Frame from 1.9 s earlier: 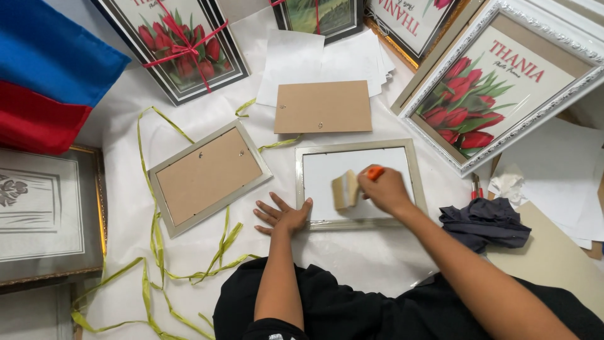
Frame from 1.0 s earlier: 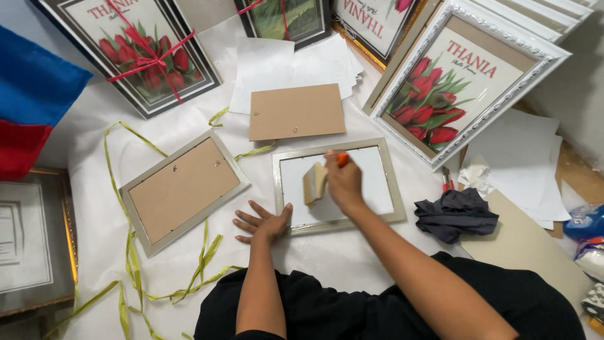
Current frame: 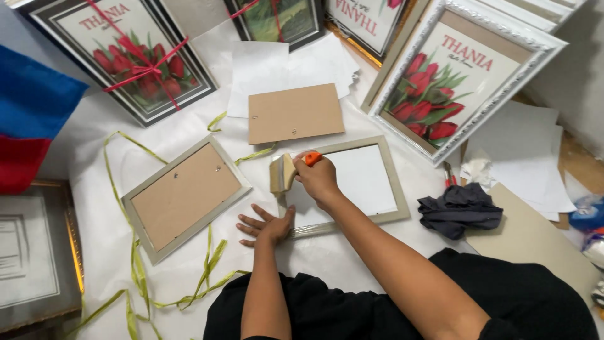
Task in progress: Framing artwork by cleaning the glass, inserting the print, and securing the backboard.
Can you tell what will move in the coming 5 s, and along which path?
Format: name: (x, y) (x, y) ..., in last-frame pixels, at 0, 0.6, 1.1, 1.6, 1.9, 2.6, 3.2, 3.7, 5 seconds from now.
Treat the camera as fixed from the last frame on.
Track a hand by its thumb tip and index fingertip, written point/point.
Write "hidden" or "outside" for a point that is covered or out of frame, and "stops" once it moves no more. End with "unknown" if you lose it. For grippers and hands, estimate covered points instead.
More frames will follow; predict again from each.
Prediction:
paintbrush with orange-tipped handle: (290, 169) (393, 170) (374, 184) (455, 186) (435, 158) (370, 191) (330, 176) (351, 163) (424, 196)
left hand: (292, 203)/(251, 206) (289, 204)/(250, 207) (287, 204)/(246, 207) (287, 201)/(248, 205) (312, 205)/(281, 200) (363, 210)/(338, 171) (333, 186)/(320, 162) (357, 169)/(340, 152) (334, 207)/(297, 199)
right hand: (296, 162)/(296, 160) (403, 165)/(403, 161) (382, 177)/(379, 175) (389, 168)/(400, 167) (412, 153)/(414, 154) (341, 232)/(341, 194) (382, 180)/(381, 175) (377, 183)/(376, 166) (413, 180)/(420, 177)

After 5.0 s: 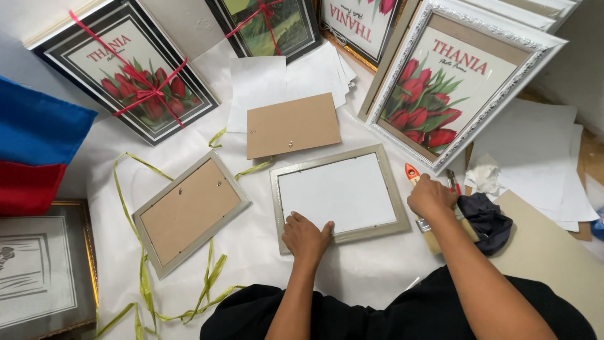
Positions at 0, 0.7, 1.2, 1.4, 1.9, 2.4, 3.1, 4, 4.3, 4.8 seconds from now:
white paper sheet: (338, 197) (333, 198) (332, 194) (341, 190) (367, 131) (561, 122) (527, 165) stops
beige card sheet: (545, 255) (545, 255) (545, 255) (545, 255) (545, 255) (545, 255) (553, 262) (532, 261) (362, 223) (321, 180)
left hand: (331, 222)/(295, 215) (326, 223)/(303, 218) (311, 214)/(307, 210) (309, 210)/(304, 203) (315, 206)/(294, 194) (356, 229)/(340, 207) (351, 235)/(332, 213) (383, 264)/(345, 201) (300, 226)/(309, 216) (278, 201)/(281, 193)
right hand: (416, 191)/(425, 187) (380, 202)/(390, 186) (365, 203)/(386, 185) (374, 190)/(387, 193) (430, 152)/(432, 162) (585, 181)/(591, 189) (546, 238)/(583, 222) (548, 249)/(525, 236) (378, 189)/(382, 166) (382, 179)/(405, 164)

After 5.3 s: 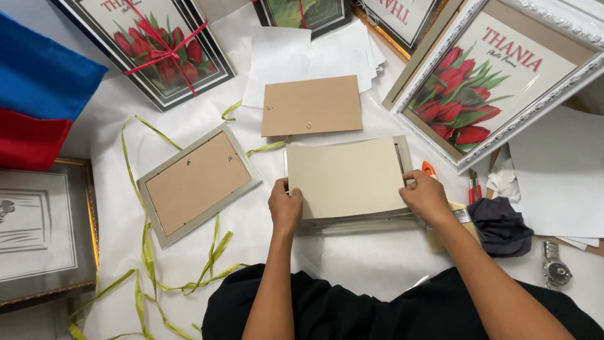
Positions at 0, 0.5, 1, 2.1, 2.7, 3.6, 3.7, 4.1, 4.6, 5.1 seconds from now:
clear plastic film: (420, 281) (420, 281) (420, 281) (420, 281) (400, 283) (371, 218) (370, 211) (363, 198) (367, 181) (369, 178)
left hand: (295, 191)/(291, 182) (298, 200)/(284, 185) (308, 210)/(294, 185) (317, 214)/(295, 184) (376, 295)/(363, 283) (356, 213)/(352, 218) (352, 205)/(348, 212) (343, 197)/(341, 194) (359, 213)/(353, 189) (362, 216)/(345, 185)
right hand: (401, 195)/(401, 182) (403, 195)/(405, 175) (397, 203)/(402, 187) (394, 204)/(401, 181) (393, 207)/(403, 195) (381, 219)/(384, 211) (384, 206)/(386, 206) (383, 198)/(382, 186) (378, 212)/(382, 197) (378, 223)/(379, 208)

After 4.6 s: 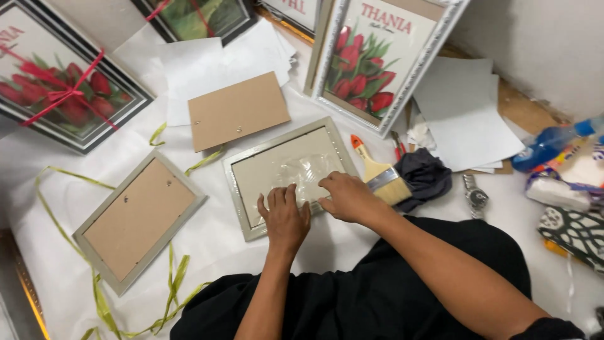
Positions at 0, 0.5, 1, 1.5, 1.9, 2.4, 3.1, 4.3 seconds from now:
silver picture frame: (292, 178) (292, 178) (292, 178) (291, 175) (293, 201) stops
beige card sheet: (291, 177) (291, 177) (291, 177) (290, 175) (292, 201) stops
clear plastic film: (304, 175) (306, 171) (285, 171) (290, 177) (294, 200) (296, 208) stops
left hand: (306, 206)/(294, 185) (310, 207)/(288, 183) (304, 200)/(275, 183) (264, 204)/(232, 208) (259, 223)/(235, 231) (288, 223)/(259, 206) (258, 201)/(258, 198) (240, 200)/(236, 196)
right hand: (321, 200)/(322, 185) (325, 210)/(324, 196) (316, 188)/(314, 164) (334, 177)/(347, 152) (329, 204)/(343, 181) (324, 175)/(331, 174) (329, 170)/(333, 170) (331, 166)/(330, 161)

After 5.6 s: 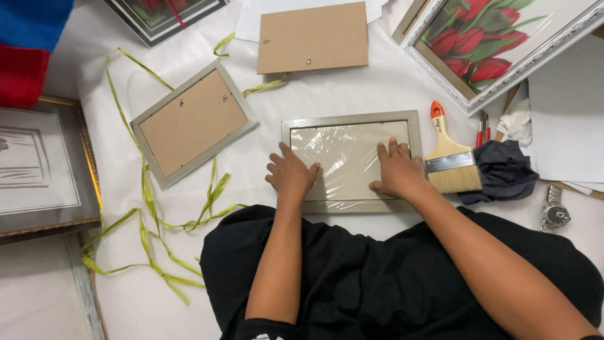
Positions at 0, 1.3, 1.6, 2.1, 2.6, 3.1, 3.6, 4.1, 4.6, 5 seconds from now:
paintbrush with orange-tipped handle: (448, 152) (448, 152) (444, 159) (426, 153) (437, 153) (427, 125) (354, 127) (397, 117) (492, 173) (470, 158)
left hand: (316, 165)/(281, 146) (305, 165)/(282, 167) (305, 166)/(281, 163) (344, 166)/(349, 149) (334, 165)/(346, 150) (344, 170)/(349, 148) (372, 175)/(349, 141) (372, 172)/(353, 144) stops
right hand: (374, 185)/(382, 145) (364, 186)/(368, 159) (421, 148)/(441, 129) (422, 148)/(432, 146) (423, 153)/(456, 155) (428, 128)/(429, 116) (356, 134)/(353, 114) (395, 114)/(394, 109) (460, 149)/(466, 140) (409, 120)/(426, 109)

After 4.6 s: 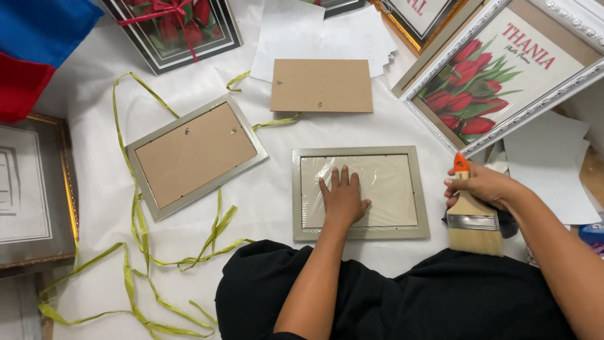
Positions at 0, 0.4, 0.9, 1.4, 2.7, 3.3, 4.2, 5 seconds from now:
paintbrush with orange-tipped handle: (470, 208) (451, 200) stops
brown backboard: (322, 86) (322, 86) (321, 90) (330, 82) (384, 224) (376, 222) (367, 217) (365, 192)
left hand: (367, 201)/(352, 175) (367, 199)/(353, 174) (368, 194)/(347, 160) (366, 194)/(347, 158) (360, 260)/(377, 216) (365, 251)/(370, 219) (355, 247)/(364, 218) (340, 234)/(359, 199)
right hand: (448, 184)/(450, 177) (401, 157)/(413, 150) (347, 109)/(349, 122) (368, 104)/(364, 108) (417, 252)/(404, 257) (411, 249)/(397, 255) (423, 215)/(421, 210) (406, 221)/(414, 197)

